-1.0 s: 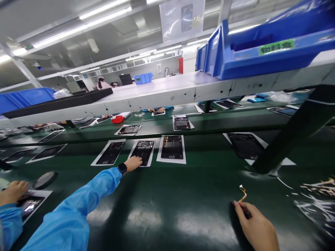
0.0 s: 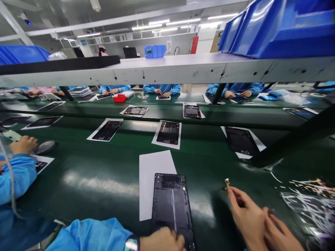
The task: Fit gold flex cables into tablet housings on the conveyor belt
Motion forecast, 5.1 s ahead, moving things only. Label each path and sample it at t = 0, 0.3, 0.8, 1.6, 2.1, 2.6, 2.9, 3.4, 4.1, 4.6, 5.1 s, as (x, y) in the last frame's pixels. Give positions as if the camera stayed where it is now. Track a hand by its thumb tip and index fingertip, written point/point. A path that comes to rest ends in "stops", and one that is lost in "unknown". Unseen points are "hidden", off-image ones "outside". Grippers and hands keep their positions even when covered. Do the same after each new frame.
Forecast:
black tablet housing on white sheet: (172, 208) (172, 211) (160, 179) (162, 183) (182, 215) (182, 212) (181, 208) stops
gold flex cable: (228, 186) (209, 190) (213, 190) (220, 198) (215, 204) (208, 213) (187, 188) (172, 177) (171, 182) stops
left hand: (182, 243)/(180, 240) (171, 176)/(169, 176) (156, 153)/(155, 155) (157, 154)/(157, 156) (184, 173)/(185, 168) (182, 170)/(180, 171) (186, 200)/(189, 182) (164, 184)/(167, 180) (168, 192)/(171, 191) (169, 192)/(171, 193) (168, 195)/(173, 193)
right hand: (229, 191)/(229, 189) (220, 193)/(219, 190) (218, 191)/(218, 189) (229, 200)/(229, 197) unknown

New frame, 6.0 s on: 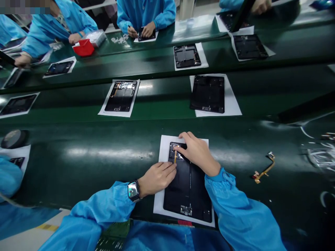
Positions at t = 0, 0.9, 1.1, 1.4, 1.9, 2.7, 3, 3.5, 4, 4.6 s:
gold flex cable: (175, 158) (175, 161) (175, 162) (176, 160) (177, 160) (177, 160) (177, 161) (177, 160) (177, 160) (178, 88)
left hand: (173, 175)/(176, 172) (169, 177)/(173, 175) (163, 170)/(167, 166) (164, 171)/(168, 166) (164, 171)/(168, 168) (166, 175)/(168, 166) (168, 181)/(169, 164) (169, 181)/(169, 164) (168, 181)/(169, 163) (175, 178)/(176, 171)
right hand: (176, 147)/(180, 139) (190, 174)/(190, 174) (183, 177)/(180, 173) (174, 176)/(174, 176) (171, 177)/(171, 176) (174, 180)/(172, 175) (173, 179)/(169, 176) (175, 177)/(173, 176) (175, 175)/(172, 173) (234, 174)/(230, 173)

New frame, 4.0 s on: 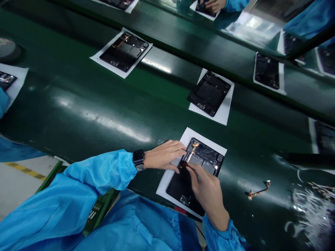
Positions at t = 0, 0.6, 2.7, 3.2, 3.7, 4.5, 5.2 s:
black tablet housing on white sheet: (195, 176) (200, 179) (276, 81) stops
black tablet housing on white sheet: (209, 93) (209, 93) (197, 82) (189, 84) (200, 95) (201, 174) (201, 174)
gold flex cable: (191, 155) (263, 62) stops
gold flex cable: (260, 191) (260, 191) hidden hidden hidden (247, 212) (201, 154)
left hand: (181, 171)/(188, 155) (191, 170)/(192, 165) (183, 97)/(181, 98) (180, 103)/(182, 102) (191, 118)/(195, 118) (229, 237)/(242, 200) (188, 160)/(193, 157)
right hand: (192, 168)/(189, 165) (252, 188)/(245, 185) unknown

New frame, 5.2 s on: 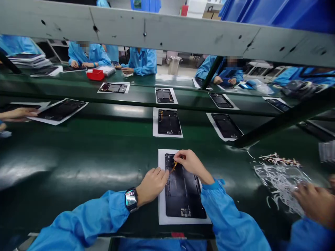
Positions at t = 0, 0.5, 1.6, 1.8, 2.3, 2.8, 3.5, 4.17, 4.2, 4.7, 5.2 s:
left hand: (166, 177)/(169, 173) (170, 174)/(171, 173) (171, 175)/(172, 174) (172, 177)/(174, 174) (172, 180)/(174, 177) (172, 180)/(174, 178) (172, 183)/(174, 176) (170, 186)/(174, 170) (170, 186)/(174, 170) (169, 186)/(172, 169) (169, 186)/(171, 168)
right hand: (175, 158)/(174, 161) (169, 157)/(168, 157) (170, 158)/(172, 155) (170, 157)/(173, 154) (170, 159)/(174, 154) (170, 159)/(174, 154) (182, 153)/(176, 156) (179, 179)/(176, 181) (178, 179)/(175, 181) (174, 180)/(171, 183) (174, 181)/(172, 180)

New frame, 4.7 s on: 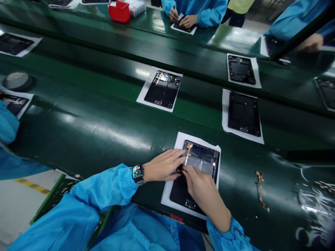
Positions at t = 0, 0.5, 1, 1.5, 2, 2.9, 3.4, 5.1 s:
black tablet housing on white sheet: (195, 177) (195, 177) (195, 177) (195, 177) (194, 178) (179, 133) (178, 91) (145, 75)
black tablet housing on white sheet: (244, 114) (244, 114) (244, 114) (244, 114) (244, 114) (244, 114) (244, 114) (197, 162)
gold flex cable: (187, 155) (188, 156) (187, 155) (188, 155) (138, 66) stops
gold flex cable: (261, 192) (261, 192) (261, 192) (261, 192) (261, 192) (246, 178) (244, 175) (281, 189)
left hand: (180, 174)/(190, 159) (180, 174)/(189, 157) (181, 175)/(189, 156) (182, 175)/(190, 156) (189, 149)/(190, 141) (176, 104)/(180, 104) (188, 74)/(188, 68) (197, 194)/(207, 182)
right hand: (188, 172)/(184, 172) (188, 173)/(185, 170) (185, 171)/(181, 171) (185, 171)/(181, 171) (230, 170)/(224, 172) (264, 170)/(258, 172) (264, 168)/(252, 167) (284, 188)/(270, 183)

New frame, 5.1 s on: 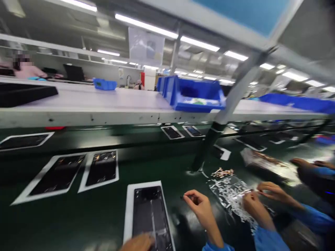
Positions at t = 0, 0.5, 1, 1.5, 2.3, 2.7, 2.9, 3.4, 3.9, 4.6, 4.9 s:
black tablet housing on white sheet: (151, 218) (150, 226) stops
gold flex cable: (184, 197) (143, 207) (138, 203) stops
left hand: outside/(157, 231) (138, 224)/(142, 211) (135, 215)/(137, 213) (137, 216)/(140, 215) (135, 215)/(139, 212) (138, 218)/(141, 216) (138, 219)/(141, 217) (138, 219)/(142, 215) (138, 220)/(142, 217) (138, 218)/(142, 211) (136, 222)/(141, 215)
right hand: (184, 195)/(184, 197) (145, 197)/(145, 198) (139, 192)/(138, 194) (139, 194)/(141, 191) (139, 194)/(141, 189) (140, 195)/(142, 189) (139, 194)/(141, 189) (139, 195)/(142, 189) (139, 194)/(142, 188) (139, 194)/(142, 188) (148, 180)/(144, 181)

